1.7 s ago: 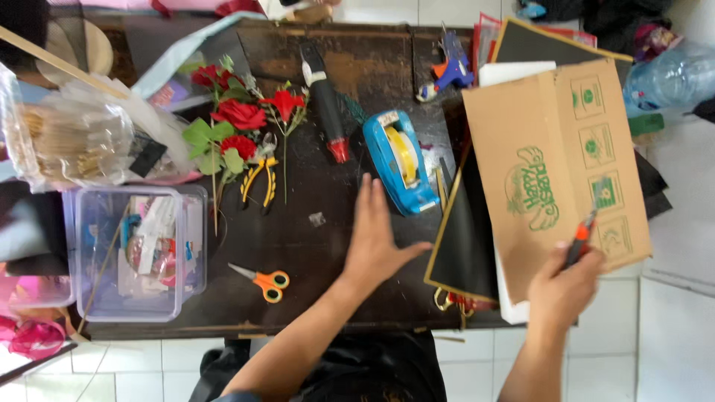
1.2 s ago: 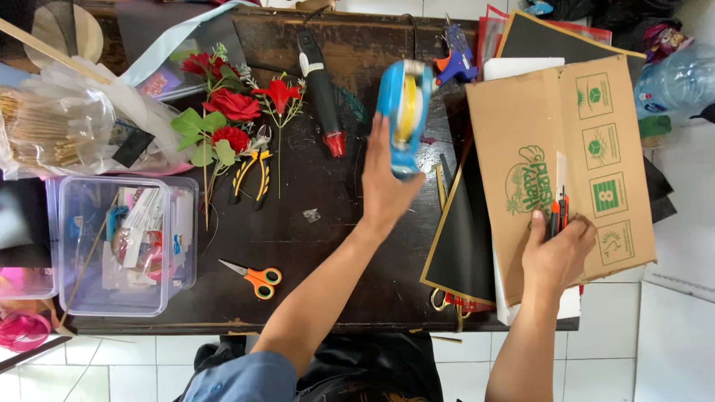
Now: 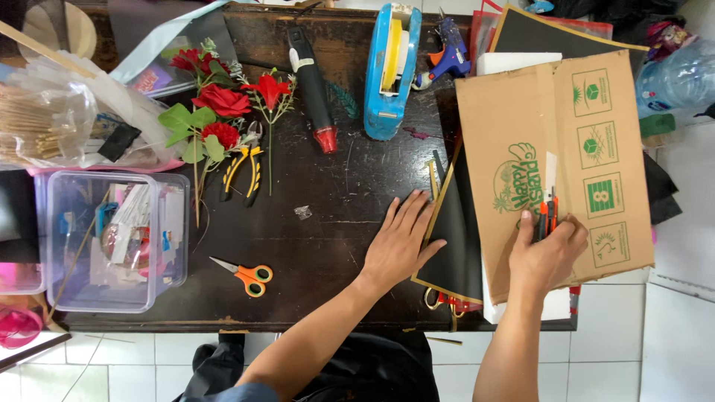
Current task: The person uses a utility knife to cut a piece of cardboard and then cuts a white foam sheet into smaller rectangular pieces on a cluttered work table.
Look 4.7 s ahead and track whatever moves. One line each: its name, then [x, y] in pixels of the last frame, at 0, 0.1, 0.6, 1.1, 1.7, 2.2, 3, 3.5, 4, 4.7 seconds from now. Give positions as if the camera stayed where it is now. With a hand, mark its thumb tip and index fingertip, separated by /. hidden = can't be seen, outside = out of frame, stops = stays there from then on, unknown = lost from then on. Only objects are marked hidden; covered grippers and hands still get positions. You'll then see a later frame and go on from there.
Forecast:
orange and black utility knife: [547, 212] [547, 212] [557, 218] [598, 268] [585, 287] [614, 312] [648, 273] [657, 274] [617, 241] [516, 231]
large printed cardboard sheet: [555, 173] [555, 173] [552, 176] [534, 206] [520, 218] [498, 226] [534, 237] [491, 221] [456, 199] [448, 201]
left hand: [446, 241]/[433, 203] [447, 245]/[437, 209] [447, 240]/[440, 212] [443, 250]/[428, 215] [414, 260]/[409, 232] [367, 264]/[360, 233] [530, 339]/[439, 257] [345, 283]/[350, 279] [341, 264]/[344, 272] [331, 265]/[325, 277]
right hand: [529, 212]/[557, 225] [530, 211]/[557, 226] [527, 218]/[561, 225] [535, 260]/[567, 273] [542, 277]/[534, 285] [557, 305]/[577, 320] [592, 287]/[617, 295] [607, 273]/[629, 281] [575, 243]/[593, 254] [489, 257]/[545, 235]

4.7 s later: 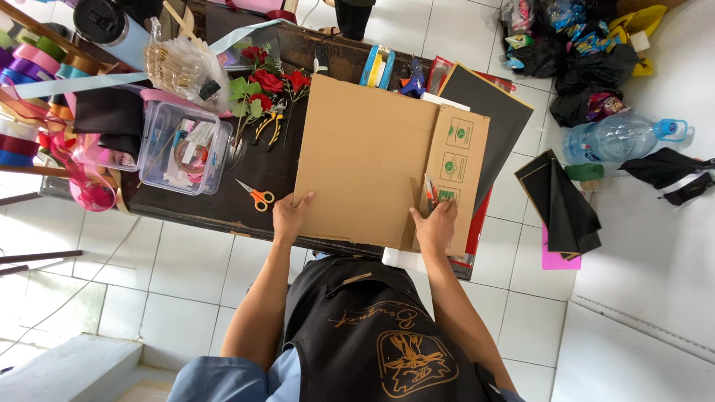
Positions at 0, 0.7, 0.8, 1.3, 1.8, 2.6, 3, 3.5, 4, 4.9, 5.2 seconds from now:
orange and black utility knife: [430, 195] [509, 217] [491, 218] [432, 199] [401, 192] [441, 206] [503, 219] [432, 188] [456, 187] [472, 212] [455, 225]
large printed cardboard sheet: [389, 165] [418, 170] [417, 170] [419, 169] [415, 167] [417, 167] [417, 169] [436, 174] [451, 177] [467, 183] [472, 178]
left hand: [312, 193]/[307, 204] [309, 193]/[305, 203] [310, 193]/[305, 204] [312, 195]/[308, 202] [305, 186]/[296, 182] [313, 184]/[309, 193] [317, 184]/[314, 190] [366, 204]/[365, 205] [400, 214]/[388, 218] [433, 165]/[438, 109] [413, 165]/[425, 138]
right hand: [412, 209]/[447, 201] [510, 231]/[523, 229] [490, 232]/[501, 231] [429, 210]/[431, 201] [403, 187]/[399, 192] [441, 202]/[432, 211] [494, 221]/[503, 227] [405, 191]/[424, 197] [427, 202]/[450, 200] [459, 221]/[469, 224] [443, 235]/[456, 234]

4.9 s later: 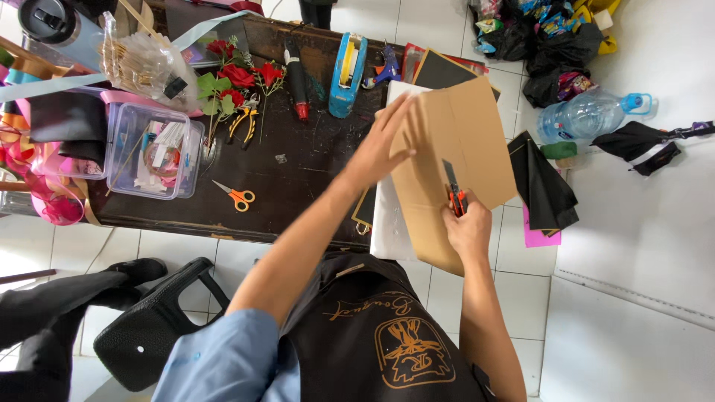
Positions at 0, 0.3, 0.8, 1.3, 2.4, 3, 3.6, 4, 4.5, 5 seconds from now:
orange and black utility knife: [456, 197] [440, 211] [502, 231] [494, 219] [480, 194] [411, 197] [430, 204] [419, 207] [419, 206] [423, 215]
large printed cardboard sheet: [449, 168] [454, 162] [458, 142] [450, 120] [387, 98] [281, 116] [418, 98] [352, 140] [332, 153] [335, 168]
left hand: [415, 152]/[415, 94] [394, 154]/[405, 125] [403, 166]/[400, 156] [401, 160]/[405, 133] [429, 190]/[425, 192] [370, 201]/[377, 189] [392, 167]/[369, 117] [381, 226]/[389, 181] [296, 181]/[263, 167] [391, 201]/[400, 173]
right hand: [444, 206]/[454, 208] [429, 222]/[442, 220] [469, 233]/[494, 222] [473, 208]/[483, 221] [466, 184]/[472, 182] [389, 202]/[404, 202] [421, 185]/[425, 181] [406, 199]/[404, 191] [398, 198]/[407, 199] [403, 206]/[404, 207]

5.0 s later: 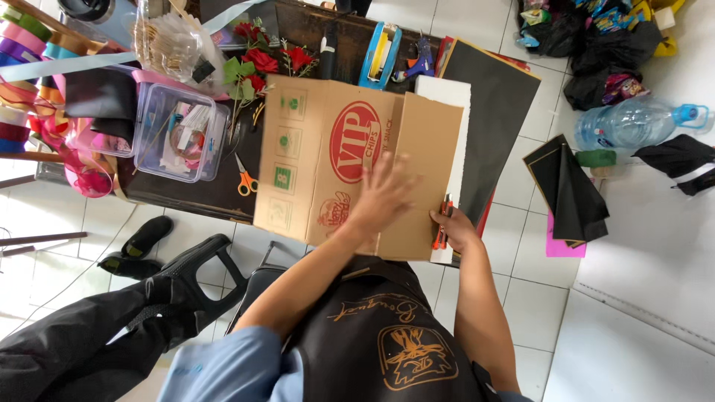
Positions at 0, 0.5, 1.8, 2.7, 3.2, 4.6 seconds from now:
orange and black utility knife: [444, 221] [448, 219] [462, 236] [450, 291] [453, 280] [471, 276]
large printed cardboard sheet: [357, 165] [356, 176] [359, 178] [367, 179] stops
left hand: [411, 205]/[424, 178] [420, 206]/[423, 174] [428, 232]/[432, 194] [448, 224]/[451, 201] [444, 232]/[453, 204] [439, 233]/[444, 202]
right hand: [423, 210]/[425, 211] [433, 206]/[434, 207] [470, 225]/[456, 241] [448, 298]/[452, 284] [451, 286]/[458, 272] [470, 283]/[472, 271]

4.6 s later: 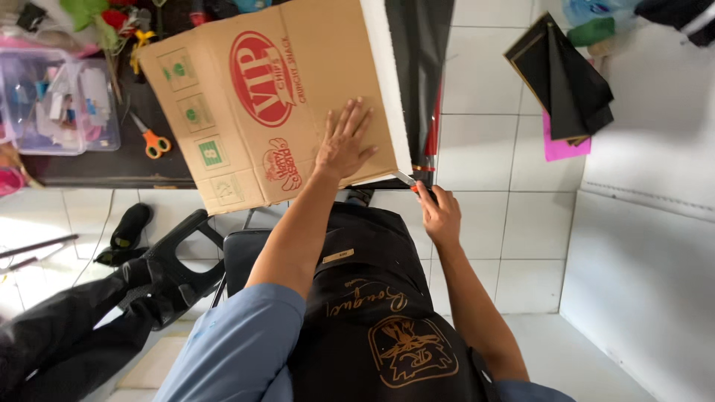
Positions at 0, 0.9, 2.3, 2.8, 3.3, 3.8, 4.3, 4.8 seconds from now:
orange and black utility knife: [419, 189] [410, 168] [391, 98] [396, 99] [376, 38] outside outside outside
right hand: [420, 198]/[418, 183] [410, 175]/[408, 158] [394, 107]/[390, 90] [400, 107]/[396, 90] [378, 47]/[376, 28] [367, 13]/outside [370, 5]/outside outside

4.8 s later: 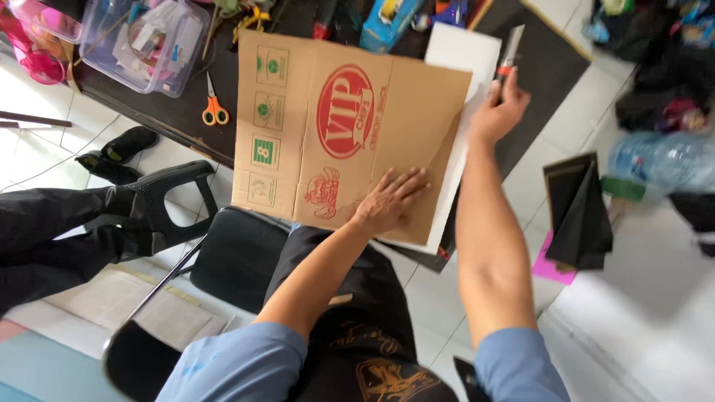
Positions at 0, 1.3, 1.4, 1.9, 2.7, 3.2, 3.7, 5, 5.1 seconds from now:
orange and black utility knife: [505, 69] [453, 184] [454, 186] [452, 182] [551, 253] [488, 234] [485, 221] [345, 162] [347, 160]
large printed cardboard sheet: [346, 136] [323, 137] [339, 145] [335, 142] [491, 156] [438, 159] [402, 98] [431, 129] [440, 129]
plain rectangular cardboard piece: hidden [384, 147] [350, 137] [314, 153] [287, 114] [309, 90] [270, 91] [275, 104] [275, 104]
left hand: [411, 219]/[430, 184] [365, 153]/[360, 145] [337, 140]/[331, 125] [317, 147]/[304, 151] [283, 114]/[271, 102] [362, 178]/[351, 137] [327, 133]/[325, 118] [346, 148]/[347, 140] [349, 143]/[354, 137]
right hand: [499, 82]/[516, 67] [436, 184]/[448, 187] [443, 188]/[450, 190] [420, 182]/[437, 190] [534, 232]/[540, 248] [478, 214]/[482, 228] [463, 205]/[461, 220] [378, 201]/[378, 197] [382, 199]/[389, 189]

